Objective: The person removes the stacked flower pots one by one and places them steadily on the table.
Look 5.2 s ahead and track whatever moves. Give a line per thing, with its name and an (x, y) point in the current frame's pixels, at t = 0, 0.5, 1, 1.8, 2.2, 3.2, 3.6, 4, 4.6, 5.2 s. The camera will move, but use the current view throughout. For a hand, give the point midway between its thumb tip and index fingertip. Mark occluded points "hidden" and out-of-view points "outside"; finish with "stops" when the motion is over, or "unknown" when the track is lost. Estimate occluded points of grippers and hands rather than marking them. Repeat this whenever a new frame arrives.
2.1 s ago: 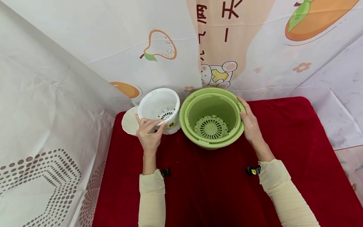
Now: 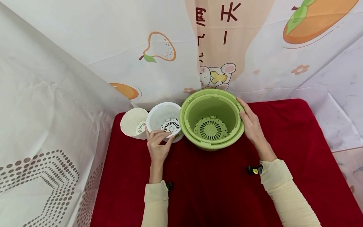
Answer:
left hand: (171, 135) (173, 136) (175, 131) (181, 128) (184, 126) (191, 125) unknown
right hand: (240, 104) (241, 101) (241, 100) (238, 107) (234, 113) (224, 126) (220, 134) (220, 140) (223, 144) (223, 146)

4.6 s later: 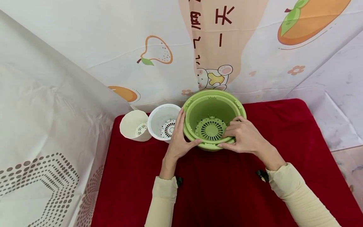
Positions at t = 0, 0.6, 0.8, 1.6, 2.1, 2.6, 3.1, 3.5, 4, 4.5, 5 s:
medium green flower pot with label: (213, 119) (213, 119) (213, 119) (215, 117) (216, 116) (217, 114) (219, 114) (218, 115) (217, 113) (218, 110) (219, 106)
right hand: (221, 145) (220, 146) (221, 148) (221, 142) (221, 138) (223, 134) (224, 136) (223, 136) (224, 135) (226, 131) (227, 125)

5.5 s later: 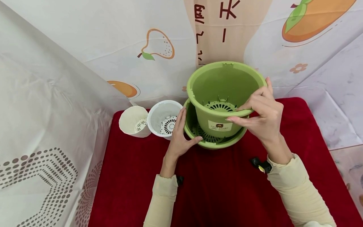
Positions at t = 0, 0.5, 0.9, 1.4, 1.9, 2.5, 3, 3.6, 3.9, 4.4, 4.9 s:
medium green flower pot with label: (226, 98) (235, 90) (243, 89) (261, 82) (279, 77) (292, 83) (298, 89) (295, 95) (293, 96) (288, 101) (285, 103)
right hand: (236, 117) (247, 111) (255, 109) (270, 99) (284, 92) (296, 95) (299, 98) (300, 103) (296, 104) (287, 106) (281, 108)

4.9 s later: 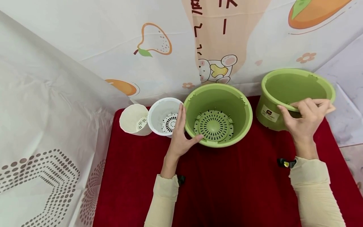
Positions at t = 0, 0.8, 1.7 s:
right hand: (287, 105) (284, 110) (282, 115)

